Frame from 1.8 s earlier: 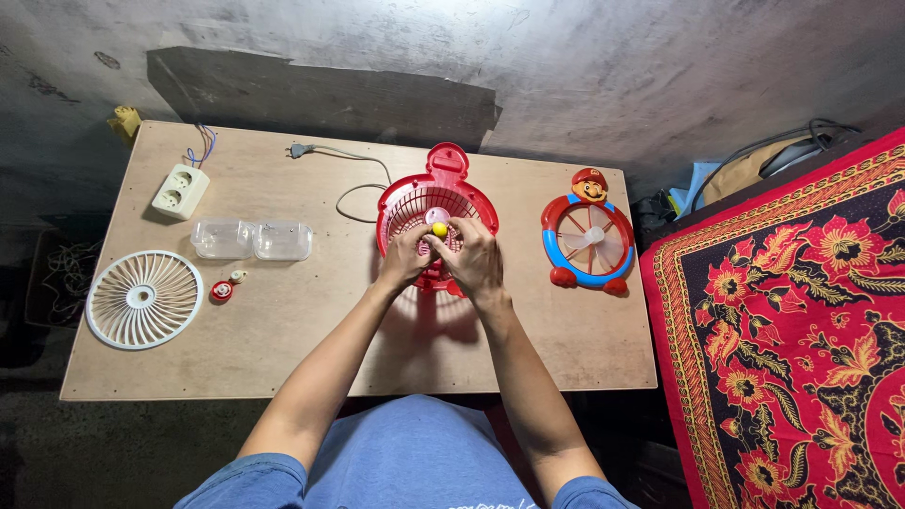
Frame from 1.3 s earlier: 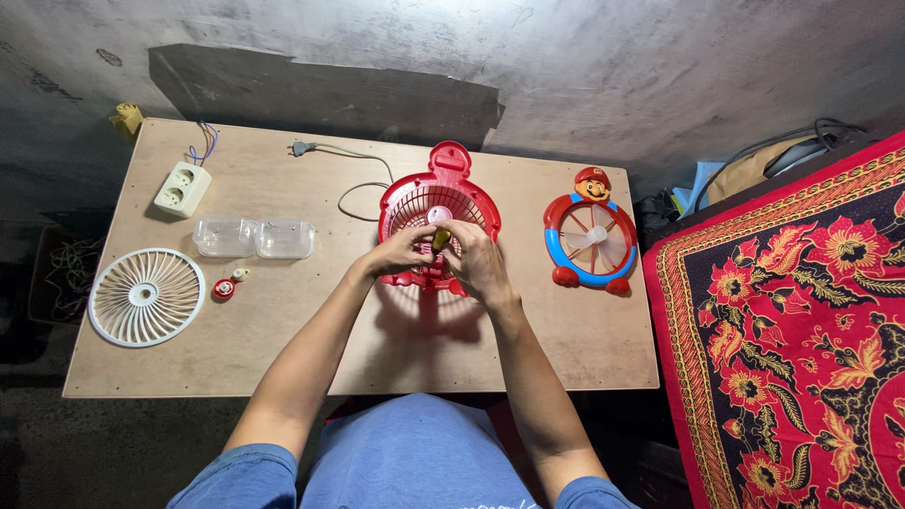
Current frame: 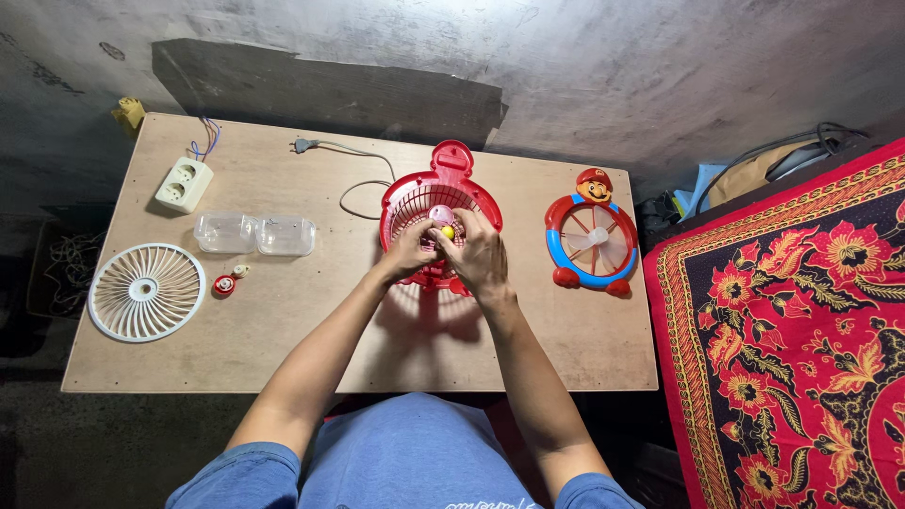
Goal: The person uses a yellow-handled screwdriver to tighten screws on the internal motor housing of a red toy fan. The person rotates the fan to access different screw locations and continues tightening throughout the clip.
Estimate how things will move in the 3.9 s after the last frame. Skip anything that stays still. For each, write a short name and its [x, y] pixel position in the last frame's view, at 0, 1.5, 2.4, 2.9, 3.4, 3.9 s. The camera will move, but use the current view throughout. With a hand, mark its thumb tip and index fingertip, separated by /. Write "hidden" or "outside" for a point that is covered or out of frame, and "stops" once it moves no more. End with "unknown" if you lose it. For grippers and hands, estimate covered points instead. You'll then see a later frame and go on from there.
right hand: [436, 231]/[454, 210] [438, 255]/[426, 233] [445, 241]/[433, 232] [434, 232]/[458, 222] [443, 247]/[441, 228] [431, 234]/[452, 233]

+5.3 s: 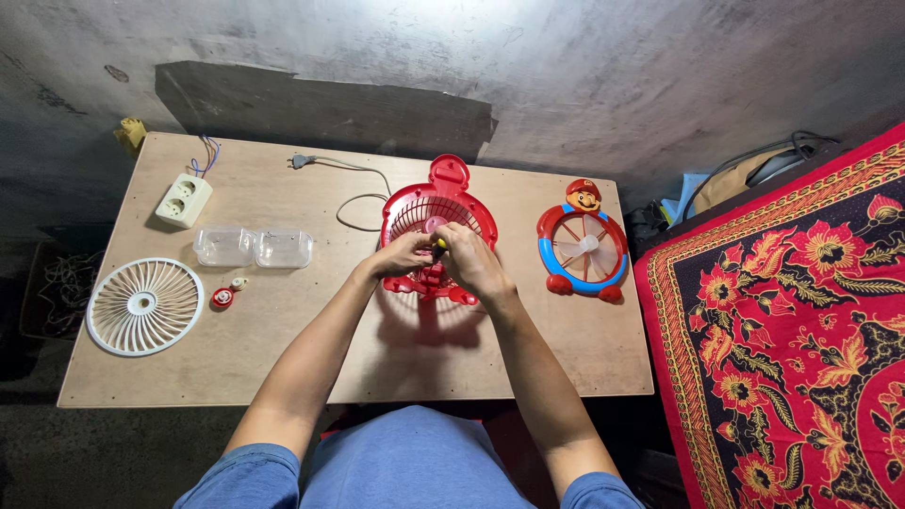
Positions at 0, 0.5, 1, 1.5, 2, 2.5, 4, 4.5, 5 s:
left hand: [434, 260]/[449, 249] [439, 258]/[436, 237] [433, 257]/[444, 247] [439, 259]/[441, 222] [433, 259]/[440, 246] [440, 258]/[437, 235] [434, 256]/[445, 238] [437, 262]/[447, 225] [441, 257]/[439, 235]
right hand: [445, 252]/[434, 237] [436, 237]/[448, 234] [434, 255]/[432, 225] [437, 239]/[441, 226] [436, 258]/[432, 232] [436, 237]/[450, 234] [433, 247]/[439, 222] [443, 248]/[441, 227] [434, 245]/[446, 218]

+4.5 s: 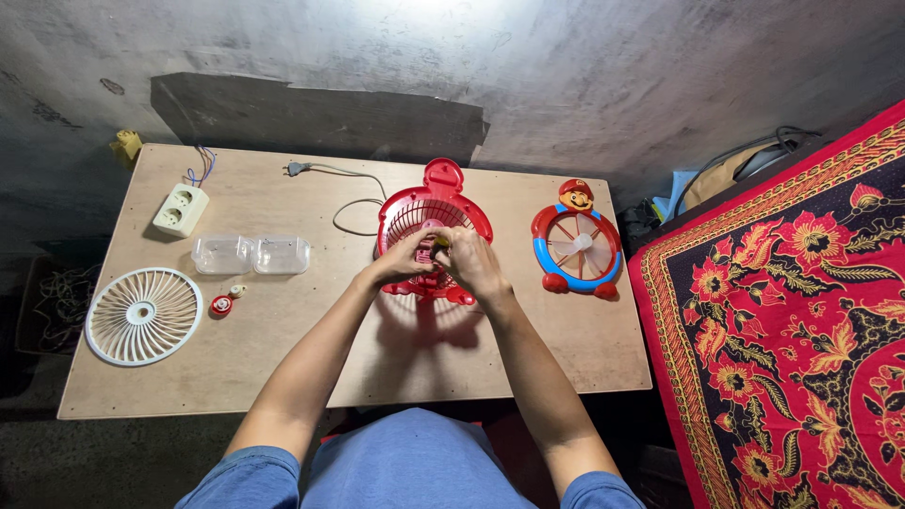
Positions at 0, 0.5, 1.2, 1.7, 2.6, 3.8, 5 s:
left hand: [433, 267]/[441, 231] [437, 263]/[433, 241] [430, 265]/[445, 248] [438, 266]/[433, 241] [435, 268]/[435, 240] [428, 269]/[439, 239] [426, 265]/[434, 249]
right hand: [438, 252]/[435, 232] [428, 249]/[440, 223] [445, 248]/[437, 241] [433, 241]/[448, 238] [432, 244]/[444, 241] [441, 247]/[428, 239] [422, 263]/[420, 238]

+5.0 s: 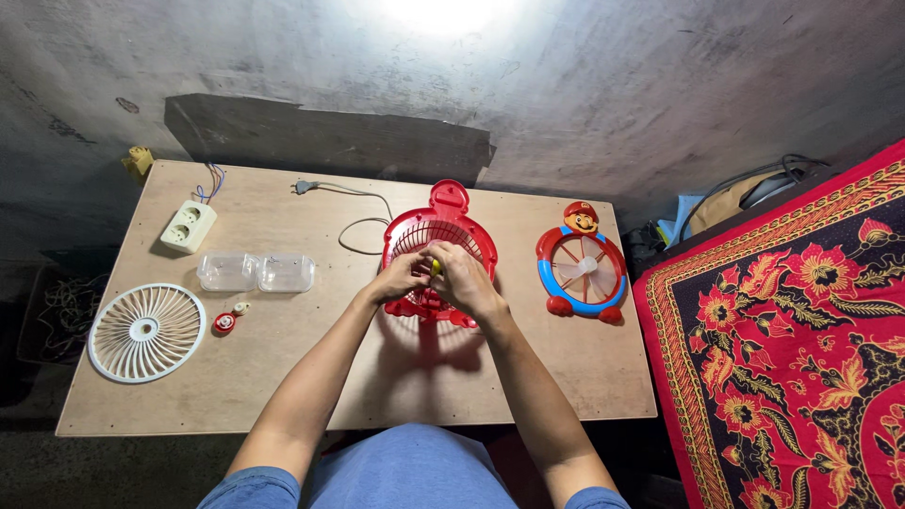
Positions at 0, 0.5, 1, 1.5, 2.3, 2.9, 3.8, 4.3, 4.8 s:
yellow and black screwdriver: [436, 267] [440, 260] [445, 264] [447, 273] [439, 274] [443, 267] [443, 232] [460, 207] [520, 187]
left hand: [431, 280]/[439, 264] [435, 285]/[439, 245] [434, 283]/[438, 268] [433, 287]/[447, 256] [433, 289]/[442, 246] [441, 277]/[439, 259] [433, 277]/[431, 271] [443, 283]/[445, 263] [455, 243]/[465, 234]
right hand: [428, 280]/[426, 255] [437, 266]/[437, 249] [425, 265]/[440, 239] [448, 268]/[436, 258] [445, 274]/[435, 260] [434, 262]/[450, 256] [426, 261]/[449, 234] [449, 243]/[458, 229] [505, 238]/[528, 206]

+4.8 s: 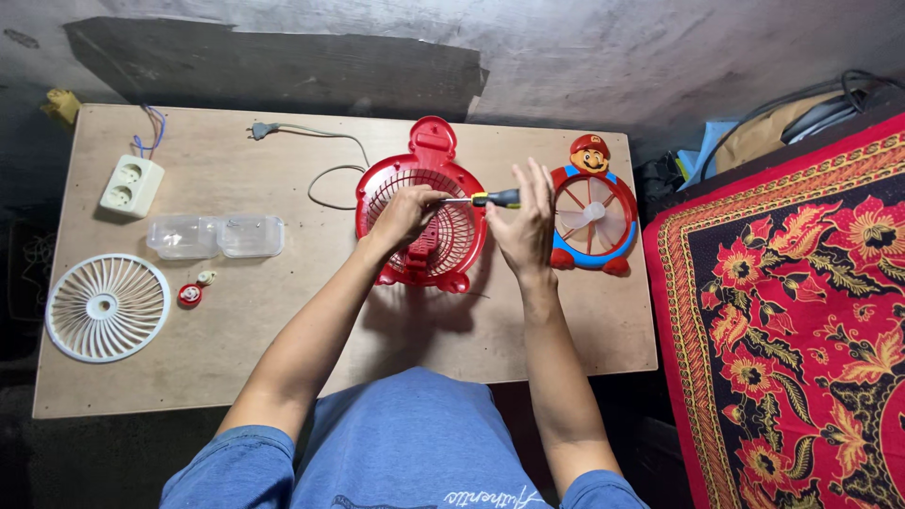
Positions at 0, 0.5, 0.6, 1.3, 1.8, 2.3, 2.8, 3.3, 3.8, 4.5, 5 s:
yellow and black screwdriver: [484, 199] [547, 202] [557, 197] [510, 212] [481, 189] stops
red slotted motor cover: [423, 238] [423, 238] [423, 238] [423, 238] [423, 238] [418, 213] [425, 201] [468, 203] [558, 213] [554, 216] [564, 209]
left hand: [438, 206]/[448, 195] [488, 207]/[496, 196] [492, 211]/[507, 181] [461, 210]/[456, 173] [415, 200]/[403, 184] [404, 206]/[410, 223] [417, 214]/[411, 202] [454, 204]/[450, 187] [546, 210]/[537, 202] [546, 222]/[527, 209] [558, 215]/[538, 194]
right hand: [492, 205]/[518, 168] [512, 230]/[516, 215] [520, 225]/[528, 213] [488, 247]/[495, 236] [463, 209]/[469, 195] [407, 228]/[433, 198] [402, 227]/[442, 183] [485, 216]/[490, 203] [569, 222]/[573, 212] [559, 229]/[565, 215] [570, 223]/[577, 208]

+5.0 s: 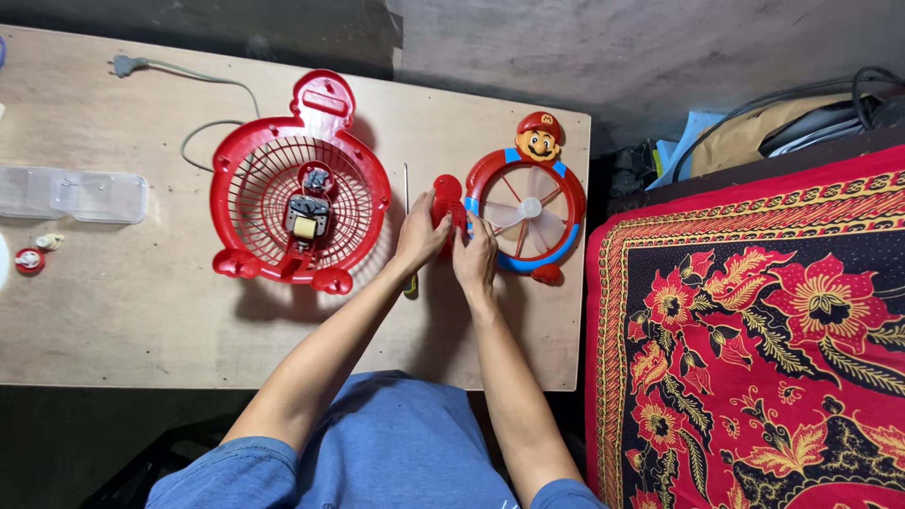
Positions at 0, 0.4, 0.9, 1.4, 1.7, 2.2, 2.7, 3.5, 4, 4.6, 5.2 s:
yellow and black screwdriver: [409, 240] [424, 230] [460, 201] [435, 207] [442, 180] [437, 179] [415, 206] stops
red slotted motor cover: [448, 212] [427, 231] stops
left hand: [446, 217]/[431, 188] [405, 211]/[403, 175] [386, 212]/[396, 171] [360, 204]/[370, 200] [343, 195]/[355, 186] [338, 217]/[341, 181] [336, 235]/[337, 209] [336, 233]/[350, 221] [337, 234]/[350, 221] [340, 235]/[357, 214] [355, 238]/[367, 211]
right hand: [460, 228]/[471, 210] [394, 253]/[400, 241] [428, 237]/[437, 222] [393, 248]/[399, 229] [420, 218]/[465, 204] [357, 196]/[379, 178] [333, 211]/[349, 195] [332, 212]/[348, 198] [334, 214]/[347, 197] [320, 227]/[332, 210] [340, 223]/[368, 221]

